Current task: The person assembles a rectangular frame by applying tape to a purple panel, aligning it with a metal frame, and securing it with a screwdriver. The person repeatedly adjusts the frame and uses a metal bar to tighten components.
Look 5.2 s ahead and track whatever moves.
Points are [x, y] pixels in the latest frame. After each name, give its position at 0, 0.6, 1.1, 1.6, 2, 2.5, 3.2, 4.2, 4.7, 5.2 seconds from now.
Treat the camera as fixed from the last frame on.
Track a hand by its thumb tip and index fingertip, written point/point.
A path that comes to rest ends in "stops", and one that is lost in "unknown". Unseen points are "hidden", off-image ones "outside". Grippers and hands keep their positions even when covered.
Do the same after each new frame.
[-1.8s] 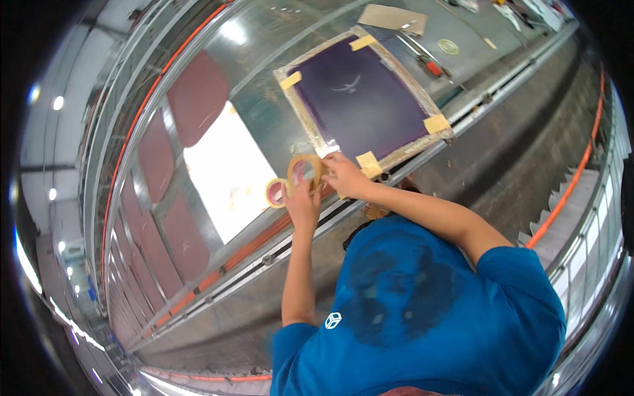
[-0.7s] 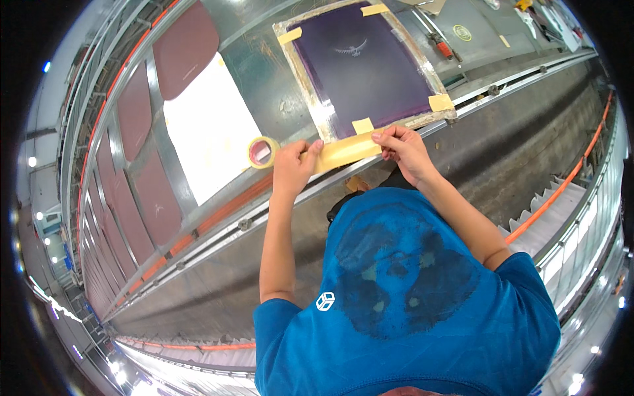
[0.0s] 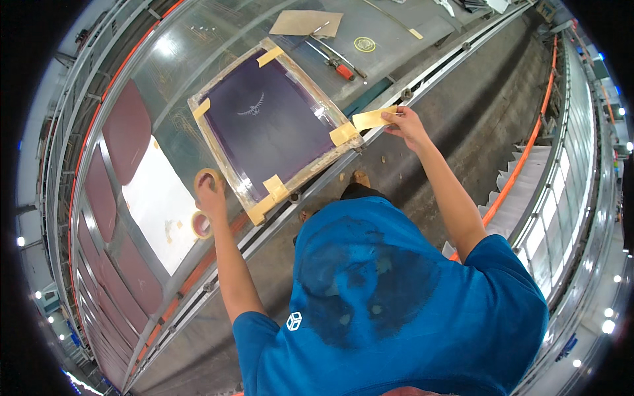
purple screen-printing frame: [269, 124] [269, 124] [269, 124] [275, 125] [276, 119] [252, 68] [176, 81] [131, 377] [109, 378] [90, 342]
tan tape roll: [207, 184] [211, 185] [211, 185] [211, 185] [211, 185] [211, 185] [211, 185] [211, 185] [211, 171] [226, 159]
pale yellow tape roll: [202, 225] [202, 225] [202, 225] [202, 225] [202, 225] [202, 225] [202, 225] [202, 225] [206, 211] [221, 193]
strip of tan tape: [374, 119] [356, 144] [356, 147] [352, 149] [358, 143] [374, 59] outside [121, 224] [69, 301] [60, 251]
left hand: [218, 181]/[210, 180] [347, 164]/[348, 154] [343, 165]/[344, 159] [251, 185]/[232, 192] [240, 181]/[251, 187] [222, 158]/[241, 150] [203, 237]/[206, 207] outside/[208, 386] outside/[168, 390] [132, 376]/[130, 364]
right hand: [383, 112]/[387, 111] [361, 139]/[363, 135] [360, 144]/[365, 136] [359, 140]/[374, 131] [367, 131]/[368, 129] [375, 56]/[365, 58] [363, 2]/outside [179, 279]/[136, 269] [223, 203]/[203, 194] [246, 189]/[224, 185]

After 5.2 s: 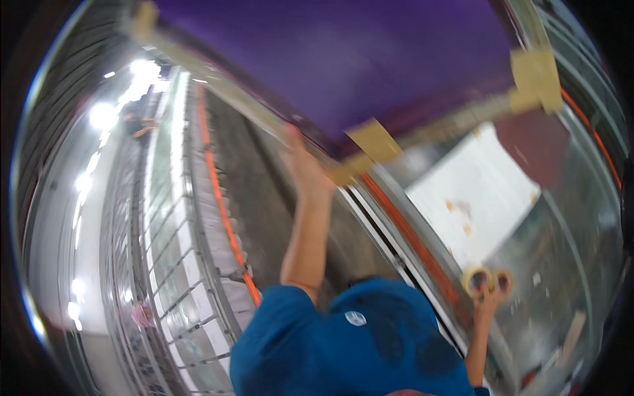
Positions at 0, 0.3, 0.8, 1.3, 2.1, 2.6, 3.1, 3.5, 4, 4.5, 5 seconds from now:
purple screen-printing frame: [347, 45] [325, 32] [403, 11] [418, 54] [380, 134] [384, 137] [384, 138] [384, 138] [384, 143] stops
tan tape roll: [502, 285] [537, 335] hidden hidden hidden hidden hidden hidden hidden hidden hidden
pale yellow tape roll: [478, 281] [531, 313] [530, 301] stops
strip of tan tape: [535, 97] [492, 82] [496, 114] hidden hidden hidden hidden hidden hidden hidden hidden
left hand: [283, 123]/[301, 116] [289, 96]/[295, 93] [331, 87]/[334, 88] [362, 65]/[356, 52] [359, 111]/[361, 97] [366, 109]/[369, 97] [375, 137]/[382, 115] unknown
right hand: [472, 300]/[483, 282] [519, 325]/[532, 319] [568, 207]/[571, 197] [510, 107]/[491, 88] [413, 151]/[434, 158] [419, 158]/[437, 164] [391, 149]/[413, 141] [380, 153]/[405, 147] [408, 168]/[430, 164] [416, 169]/[433, 164] [415, 167]/[433, 163]

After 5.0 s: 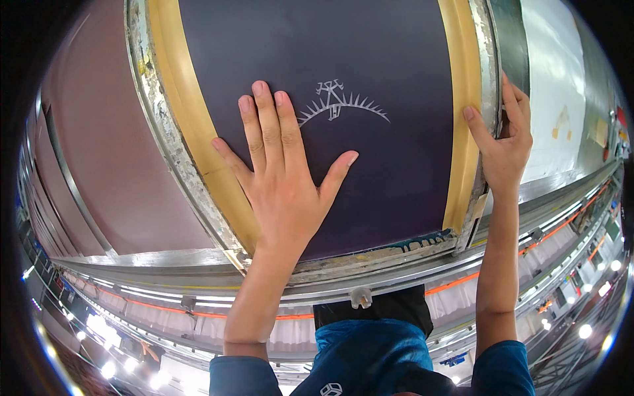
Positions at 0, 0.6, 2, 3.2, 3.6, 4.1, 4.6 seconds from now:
purple screen-printing frame: [332, 104] [340, 105] [335, 107] [351, 83] stops
right hand: [469, 107]/[494, 71] [473, 120]/[498, 84] [469, 119]/[495, 80] [452, 138]/[494, 87] [381, 159]/[417, 98] [393, 178]/[421, 129] [519, 261]/[519, 249]

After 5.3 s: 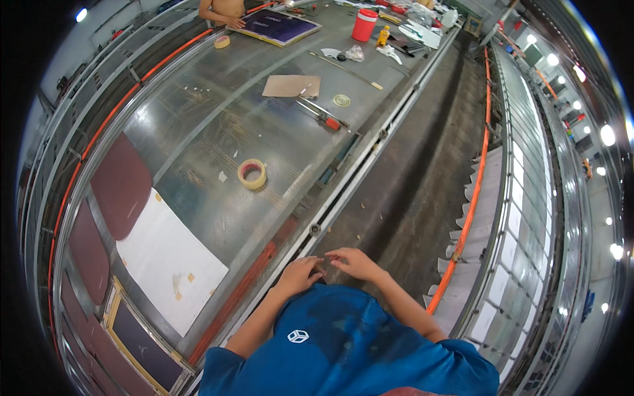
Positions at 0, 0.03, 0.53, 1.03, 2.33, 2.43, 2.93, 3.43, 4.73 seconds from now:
red-handled screwdriver: [325, 119] [325, 119] [325, 115] [320, 107] [204, 293] [195, 292] [166, 302] [154, 316] [139, 334]
metal T-handle wrench: [321, 109] [321, 109] [321, 109] [307, 101] [174, 279] [167, 278] [160, 284] [154, 289] [193, 276]
flat metal bar tool: hidden hidden hidden [318, 126] [209, 278] [200, 280] [182, 290] [172, 298] [182, 291]
left hand: [319, 276]/[319, 259] [320, 269]/[319, 253] [274, 279]/[263, 273] [344, 258]/[330, 257] [318, 365]/[306, 369] [308, 362]/[297, 365] [263, 395]/[254, 395] [215, 388]/[207, 381] unknown
right hand: [333, 263]/[327, 254] [335, 254]/[330, 246] [327, 134]/[335, 116] [320, 120]/[327, 117] [198, 283]/[203, 281] [189, 286]/[195, 282] [177, 297]/[177, 285] [170, 313]/[169, 301] [156, 325]/[156, 313]

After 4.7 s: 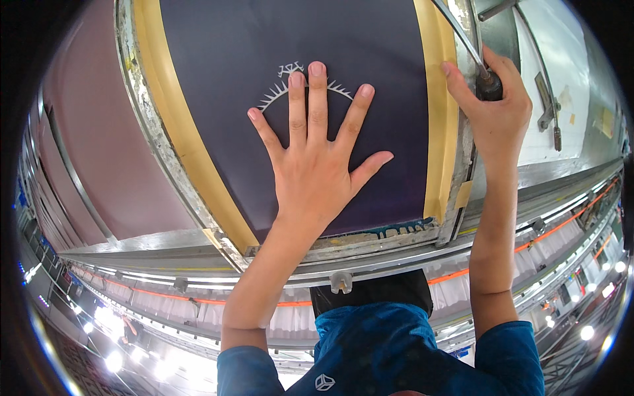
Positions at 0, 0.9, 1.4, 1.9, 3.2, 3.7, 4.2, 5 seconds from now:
purple screen-printing frame: [302, 94] [318, 106] [344, 128] [355, 128] [389, 177] [306, 105] [295, 82] [296, 84]
red-handled screwdriver: [481, 71] [457, 264] [417, 278] [415, 276] [486, 270] [474, 116] [479, 130] [481, 132]
right hand: [446, 68]/[477, 53] [447, 271]/[460, 258] [412, 289]/[425, 274] [407, 284]/[424, 274] [471, 272]/[483, 264] [439, 120]/[473, 89] [447, 129]/[475, 94] [447, 130]/[472, 94]

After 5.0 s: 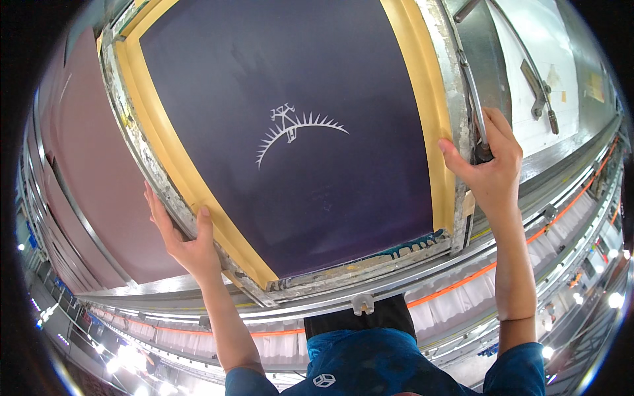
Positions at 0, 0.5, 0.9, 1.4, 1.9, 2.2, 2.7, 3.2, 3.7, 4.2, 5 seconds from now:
red-handled screwdriver: [481, 141] [482, 144] [486, 141] [492, 144] [492, 143] [493, 142] [493, 145] [492, 144] [531, 128] [490, 116] [495, 121]
left hand: [200, 204]/[155, 187] [273, 201]/[214, 160] unknown
right hand: [448, 145]/[467, 103] [450, 146]/[467, 102] [452, 145]/[467, 110] [459, 146]/[473, 112] [455, 146]/[474, 111] [460, 142]/[476, 109] [455, 145]/[475, 112] [453, 141]/[473, 118] [561, 105]/[553, 122] [449, 112]/[468, 77] [451, 114]/[472, 77]

